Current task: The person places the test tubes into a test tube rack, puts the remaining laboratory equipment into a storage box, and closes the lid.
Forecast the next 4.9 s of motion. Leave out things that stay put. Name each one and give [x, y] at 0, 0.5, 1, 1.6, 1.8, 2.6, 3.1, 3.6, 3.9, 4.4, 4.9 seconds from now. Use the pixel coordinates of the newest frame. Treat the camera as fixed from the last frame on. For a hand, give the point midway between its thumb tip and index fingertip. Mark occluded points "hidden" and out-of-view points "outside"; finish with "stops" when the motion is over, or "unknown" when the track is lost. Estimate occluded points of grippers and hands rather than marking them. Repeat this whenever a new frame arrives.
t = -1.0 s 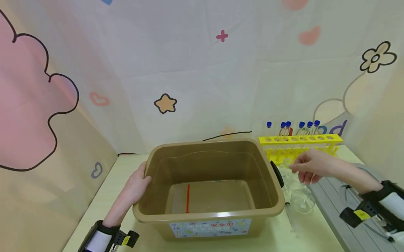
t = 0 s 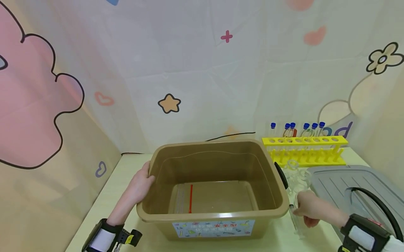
clear plastic syringe: [295, 220] [294, 219] [297, 203] [292, 152] [264, 150] [207, 177] [204, 191] [200, 198] stops

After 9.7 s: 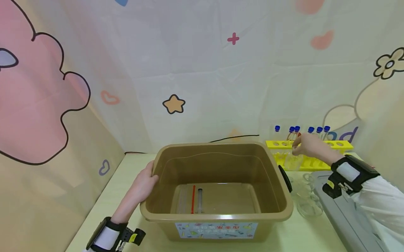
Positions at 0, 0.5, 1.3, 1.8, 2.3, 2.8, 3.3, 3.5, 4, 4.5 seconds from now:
small clear glass bottle: [294, 158] [287, 139] [238, 149] [222, 168] [220, 178] [219, 183] stops
right hand: [289, 150] [284, 129] [237, 140] [222, 160] [221, 169] [222, 173] [221, 174] [220, 173] [218, 173] [221, 163]

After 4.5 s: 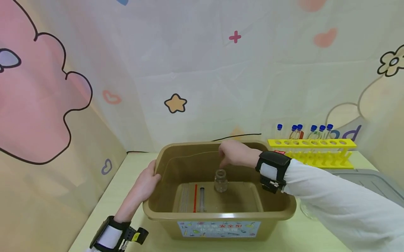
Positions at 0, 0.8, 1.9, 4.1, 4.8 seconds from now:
small clear glass bottle: [309, 180] [309, 180] [309, 180] hidden [270, 139]
right hand: [223, 162] [262, 132] [302, 161] unknown

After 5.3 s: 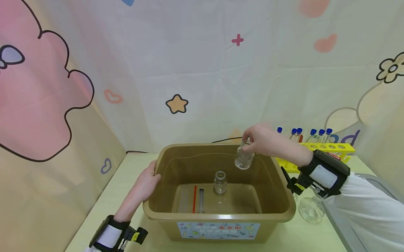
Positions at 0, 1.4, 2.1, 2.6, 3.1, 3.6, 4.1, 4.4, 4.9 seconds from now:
small clear glass bottle: [245, 154] [236, 179] [235, 180] stops
right hand: [244, 146] [235, 168] [235, 170] [234, 170] [234, 172] [233, 171] [237, 157] [244, 145] [275, 138]

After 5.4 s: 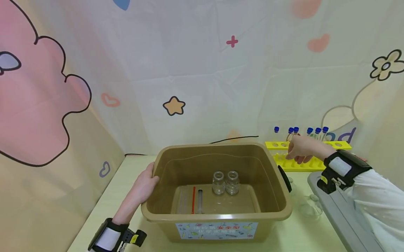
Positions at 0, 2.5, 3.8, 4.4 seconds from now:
round clear glass flask: [294, 190] [293, 155] [221, 170] [217, 188]
right hand: [284, 157] [290, 149] [224, 162] [219, 178]

